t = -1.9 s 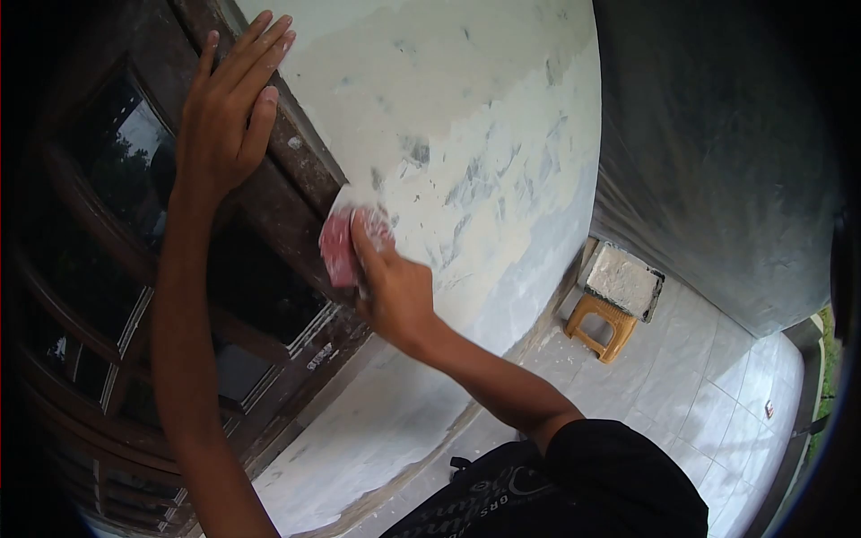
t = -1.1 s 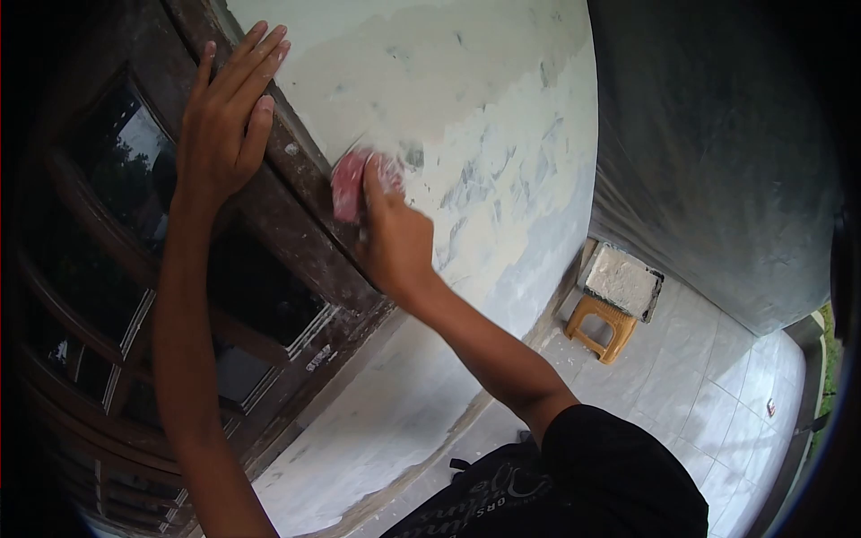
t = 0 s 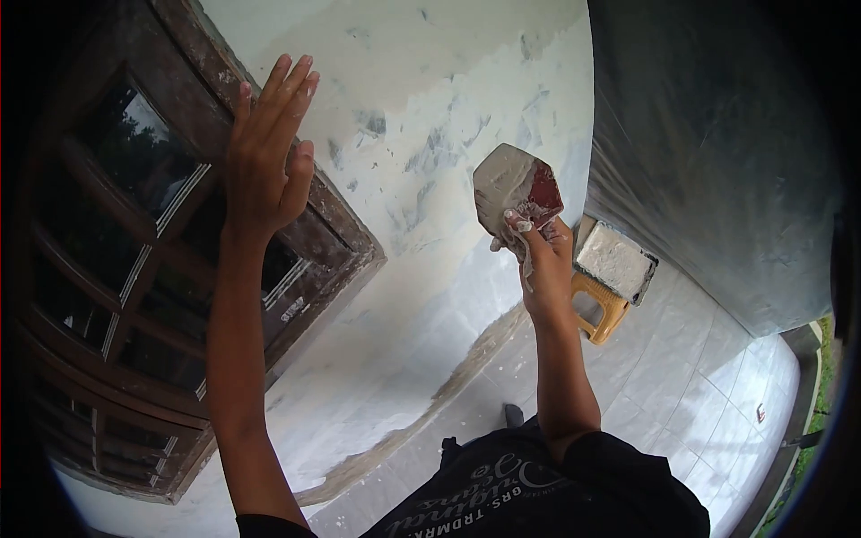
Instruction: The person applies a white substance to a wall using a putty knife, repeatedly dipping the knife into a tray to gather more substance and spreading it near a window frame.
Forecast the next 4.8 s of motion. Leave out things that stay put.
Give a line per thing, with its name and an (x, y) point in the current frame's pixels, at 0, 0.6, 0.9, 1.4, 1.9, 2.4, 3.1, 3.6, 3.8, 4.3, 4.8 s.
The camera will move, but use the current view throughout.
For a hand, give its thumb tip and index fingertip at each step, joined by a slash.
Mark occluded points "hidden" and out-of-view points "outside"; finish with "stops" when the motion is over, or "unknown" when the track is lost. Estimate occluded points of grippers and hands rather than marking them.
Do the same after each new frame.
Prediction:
red putty knife: (517, 196) (585, 226) (629, 195) (664, 182) (640, 199) (615, 252) (592, 263) stops
left hand: (299, 141)/(319, 77) (358, 198)/(365, 119) (501, 149)/(507, 85) (612, 158)/(601, 127) (615, 183)/(607, 170) (599, 228)/(595, 221) (585, 250)/(582, 245) (584, 248)/(580, 245) stops
right hand: (511, 212)/(505, 205) (586, 240)/(574, 227) (632, 207)/(625, 195) (668, 189)/(664, 184) (643, 205)/(643, 200) (617, 255)/(619, 255) (595, 266)/(597, 266) stops

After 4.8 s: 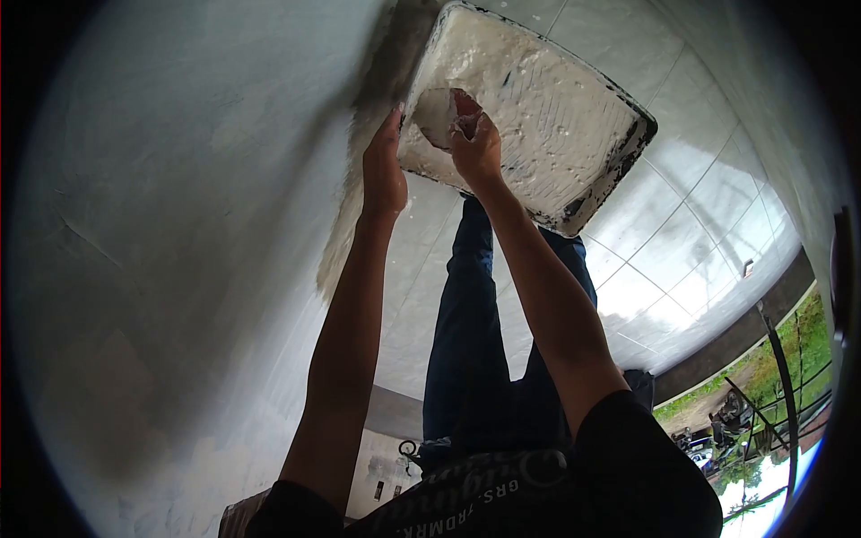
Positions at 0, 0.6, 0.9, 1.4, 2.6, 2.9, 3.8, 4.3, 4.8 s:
red putty knife: (448, 117) (463, 112) (452, 109) (446, 128) outside outside outside outside outside
left hand: (387, 131)/(400, 108) (391, 131)/(401, 103) (402, 124)/(407, 96) (381, 113)/(394, 89) outside outside outside outside outside
right hand: (454, 127)/(461, 112) (465, 122)/(470, 106) (457, 118)/(461, 102) (455, 139)/(455, 123) outside outside outside outside outside

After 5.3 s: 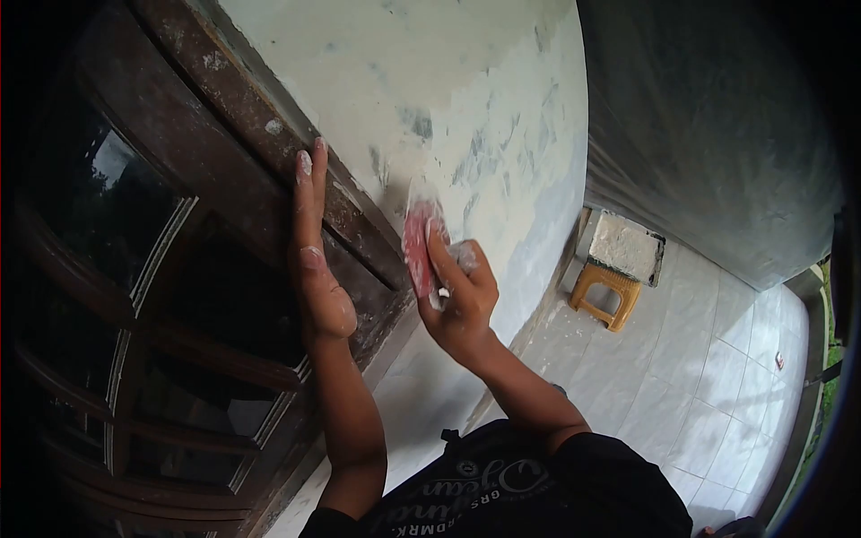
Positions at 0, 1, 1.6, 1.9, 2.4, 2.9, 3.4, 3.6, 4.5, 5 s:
red putty knife: (425, 239) (426, 207) (398, 186) (396, 254) (389, 273) (393, 264) (380, 240) (409, 265) (371, 289) (374, 221)
left hand: (313, 249)/(299, 151) (267, 247)/(290, 151) (309, 168)/(299, 99) (322, 159)/(321, 96) (314, 162)/(314, 100) unknown
right hand: (421, 276)/(426, 225) (420, 253)/(424, 194) (402, 248)/(407, 179) (404, 291)/(405, 239) (397, 316)/(397, 252) (408, 299)/(403, 241) (399, 284)/(392, 226) (415, 295)/(418, 239) (388, 323)/(379, 264) (392, 276)/(388, 213)

